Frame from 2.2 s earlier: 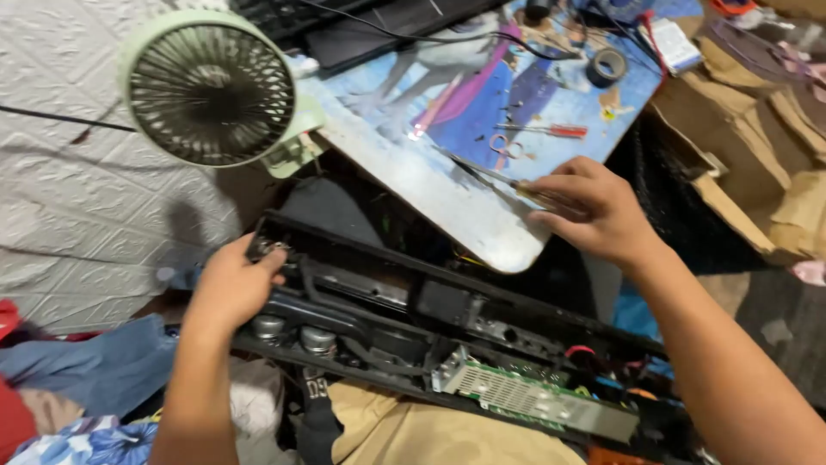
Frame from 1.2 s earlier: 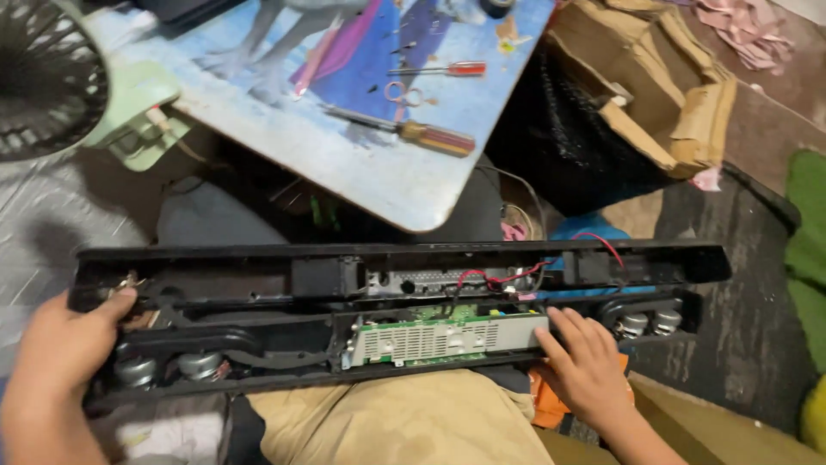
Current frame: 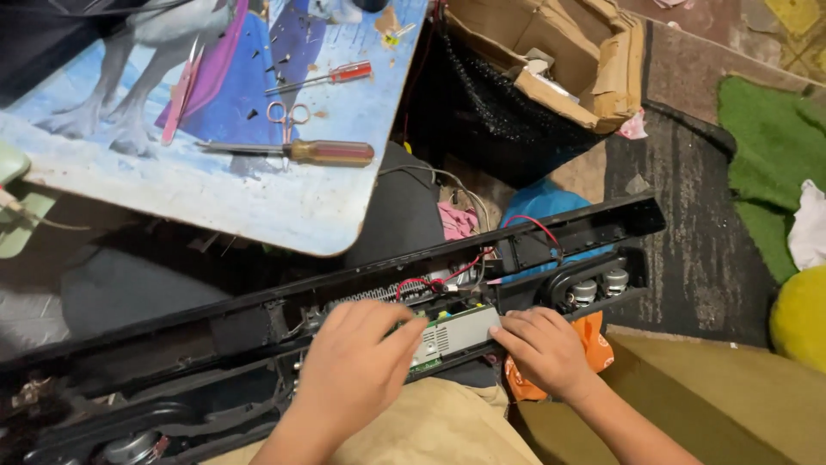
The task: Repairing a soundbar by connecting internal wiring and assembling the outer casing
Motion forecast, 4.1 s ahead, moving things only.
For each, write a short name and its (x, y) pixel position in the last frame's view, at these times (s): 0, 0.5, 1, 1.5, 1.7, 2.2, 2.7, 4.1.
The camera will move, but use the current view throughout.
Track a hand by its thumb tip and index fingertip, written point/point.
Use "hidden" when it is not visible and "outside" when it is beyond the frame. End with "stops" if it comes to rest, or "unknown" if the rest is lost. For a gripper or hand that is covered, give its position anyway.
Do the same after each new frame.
black soundbar rear cover: (361, 291) (361, 291) (363, 299) (364, 299) (366, 300) (373, 305) (369, 302) (373, 309)
soundbar front half with speakers and circuit board: (387, 359) (385, 360) (397, 353) (401, 361) (402, 360) (402, 364) (403, 365) (392, 364)
gray cable with white connector: (481, 265) (481, 265) (481, 265) (481, 265) (481, 265) (489, 273) (488, 269) (514, 284)
left hand: (417, 338)/(419, 326) (436, 306)/(458, 278) (439, 298)/(445, 296) (443, 297)/(452, 281) (468, 295)/(472, 285) (479, 311)/(491, 297) (465, 293)/(487, 281) (482, 366)/(468, 303)
right hand: (511, 338)/(494, 328) (517, 332)/(501, 316) (493, 322)/(496, 310) (483, 328)/(489, 312) (491, 333)/(492, 314) (514, 340)/(495, 320) (514, 335)/(496, 323) (527, 324)/(515, 330)

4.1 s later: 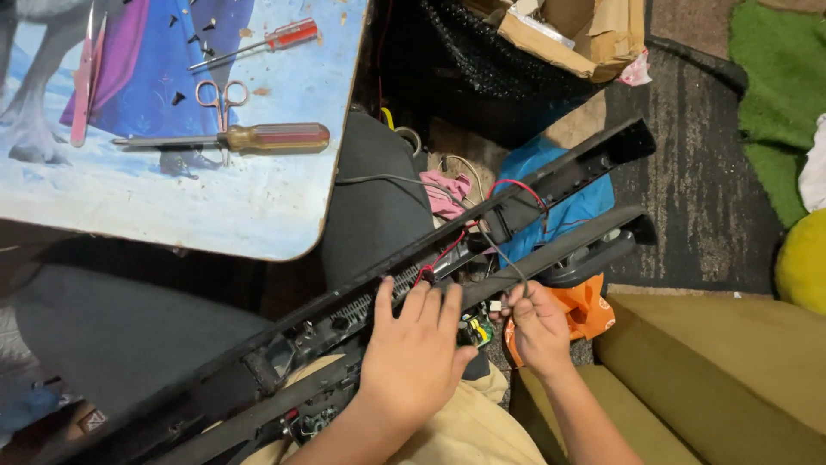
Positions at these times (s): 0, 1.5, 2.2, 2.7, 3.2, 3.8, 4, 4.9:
black soundbar rear cover: (351, 304) (357, 291) (344, 297) (344, 286) (344, 283) (348, 291) (347, 284) (339, 283)
soundbar front half with speakers and circuit board: (381, 355) (384, 353) (401, 347) stops
gray cable with white connector: (506, 260) (511, 253) (519, 281) (500, 288) (493, 295) hidden hidden (472, 250)
left hand: (475, 352)/(455, 287) (484, 304)/(497, 278) (496, 273)/(514, 268) (493, 287)/(479, 280) (491, 267)/(483, 272) (506, 286)/(495, 291) (497, 278)/(504, 283) (431, 220)/(456, 169)
right hand: (522, 302)/(509, 307) (527, 289)/(523, 303) (512, 312)/(510, 310) (494, 300)/(502, 294) (490, 301)/(491, 291) (492, 299)/(495, 291) (492, 291)/(499, 286) (471, 292)/(469, 300)

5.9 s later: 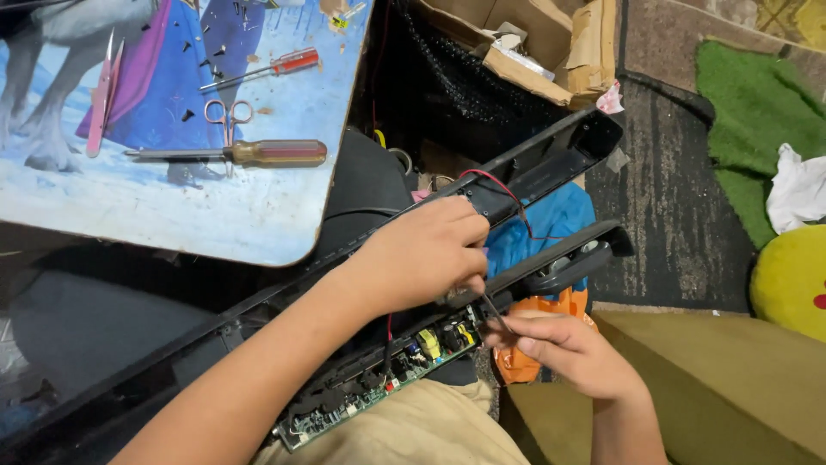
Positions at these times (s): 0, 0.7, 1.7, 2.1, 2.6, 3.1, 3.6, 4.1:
black soundbar rear cover: (329, 278) (328, 274) (351, 274) stops
gray cable with white connector: (490, 306) (475, 296) (494, 320) (484, 305) (476, 302) (468, 307) (463, 310) (439, 264)
left hand: (484, 283)/(467, 272) (468, 254)/(449, 263) (481, 290)/(471, 302) (471, 289)/(463, 307) (467, 292)/(462, 286) (455, 323)/(450, 332) (450, 326)/(442, 337) (454, 320)/(447, 331)
right hand: (523, 345)/(499, 323) (497, 312)/(500, 307) (506, 323)/(496, 315) (496, 321)/(485, 317) (476, 310)/(478, 306) (478, 311)/(480, 322) (468, 311)/(467, 313) (468, 309)/(477, 321)

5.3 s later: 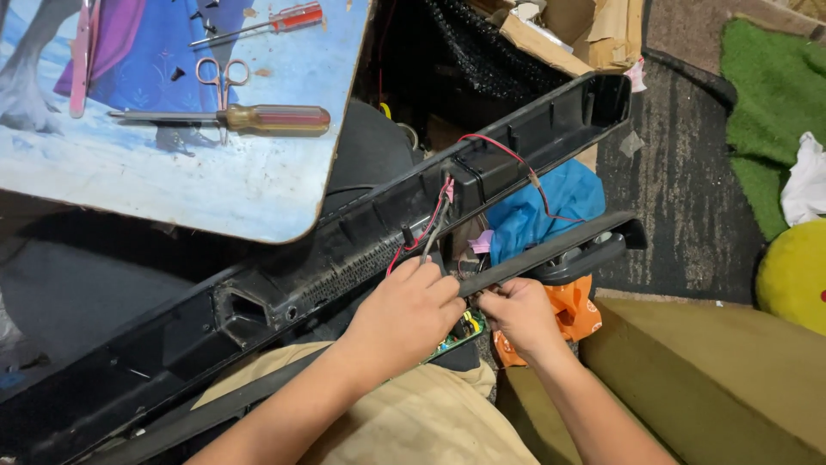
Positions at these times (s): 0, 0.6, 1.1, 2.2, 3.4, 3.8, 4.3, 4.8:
large amber-handled screwdriver: (226, 119) (226, 119) (226, 119) (226, 119) (226, 119) (229, 123) (381, 104) (601, 283)
soundbar front half with speakers and circuit board: (391, 333) (390, 336) (391, 337) (394, 336) (380, 348) (368, 347) (373, 342) (387, 340)
left hand: (454, 306)/(447, 305) (454, 310)/(450, 309) (453, 309)/(448, 308) (455, 315)/(454, 309) (460, 312)/(450, 320) (454, 320)/(456, 312) (457, 320)/(455, 317) (464, 317)/(455, 321)
right hand: (475, 297)/(481, 306) (485, 307)/(480, 305) (478, 330)/(482, 303) (473, 320)/(492, 323) (491, 312)/(486, 290) (279, 159)/(293, 116) (425, 124)/(440, 82) (578, 287)/(629, 263)

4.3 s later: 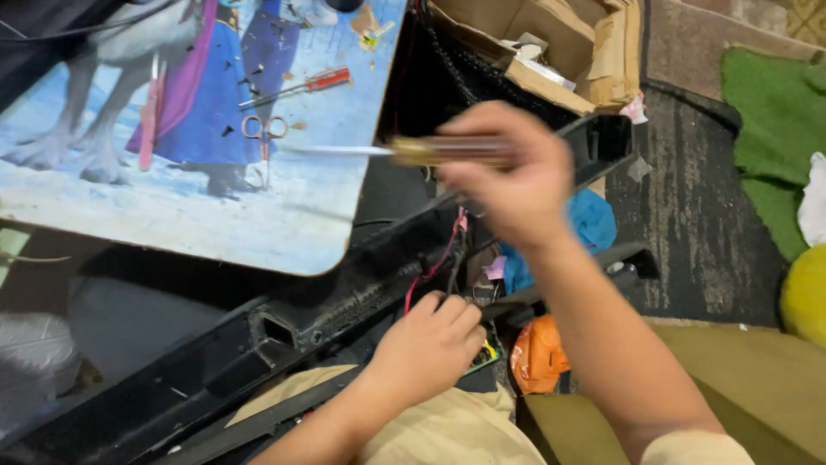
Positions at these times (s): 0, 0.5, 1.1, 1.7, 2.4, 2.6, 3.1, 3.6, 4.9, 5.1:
large amber-handled screwdriver: (403, 151) (605, 304) (554, 307) (543, 296) (549, 281) (630, 284) (591, 253) (550, 144) (328, 121) (328, 121)
black soundbar rear cover: (361, 287) (361, 287) (361, 287) (361, 287) (361, 287) (361, 287) (361, 269) (391, 260) (397, 267) (402, 276)
soundbar front half with speakers and circuit board: (394, 362) (393, 364) (398, 366) (398, 365) (402, 362) (405, 360) (418, 358) stops
left hand: (473, 341)/(470, 338) (478, 337)/(470, 342) (488, 390)/(470, 340) (486, 381)/(472, 335) (502, 378)/(469, 339) (473, 329)/(466, 337) (469, 289)/(455, 279) (421, 293)/(408, 233) (396, 321)/(372, 230) (392, 326)/(394, 243)
right hand: (440, 165)/(452, 130) (586, 308)/(633, 284) (542, 310)/(571, 295) (533, 300)/(555, 287) (535, 280)/(559, 263) (623, 263)/(637, 244) (559, 255)/(557, 258) (549, 171)/(520, 121) (484, 188)/(474, 154) (525, 230)/(511, 186)

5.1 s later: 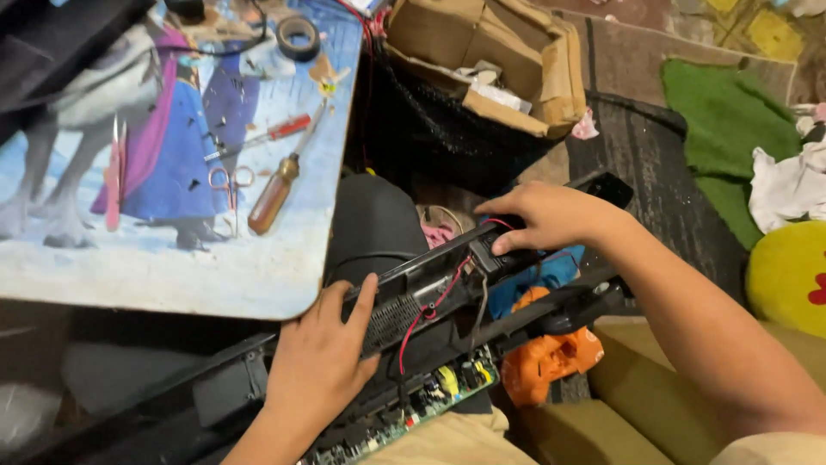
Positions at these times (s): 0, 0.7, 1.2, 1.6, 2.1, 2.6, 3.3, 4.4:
black soundbar rear cover: (381, 307) (389, 320) (383, 319) (402, 311) (405, 314) (417, 339) (425, 363) (421, 377)
soundbar front half with speakers and circuit board: (407, 385) (407, 385) (407, 385) (407, 385) (407, 385) (407, 385) (431, 396) (435, 400)
red and black wire: (499, 222) (498, 230) (556, 254) (556, 254) (617, 242) (614, 178) (575, 261) (575, 261)
left hand: (374, 360)/(367, 278) (377, 368)/(378, 298) (351, 348)/(359, 334) (368, 347)/(377, 333) (372, 356)/(378, 349) (364, 397)/(386, 374) (417, 408)/(413, 401) (428, 421)/(422, 410)
right hand: (492, 251)/(476, 209) (501, 214)/(498, 214) (545, 248)/(550, 225) (628, 259)/(626, 252) (664, 236)/(657, 230) (705, 122)/(716, 115) (563, 358)/(524, 304) (533, 313)/(518, 313)

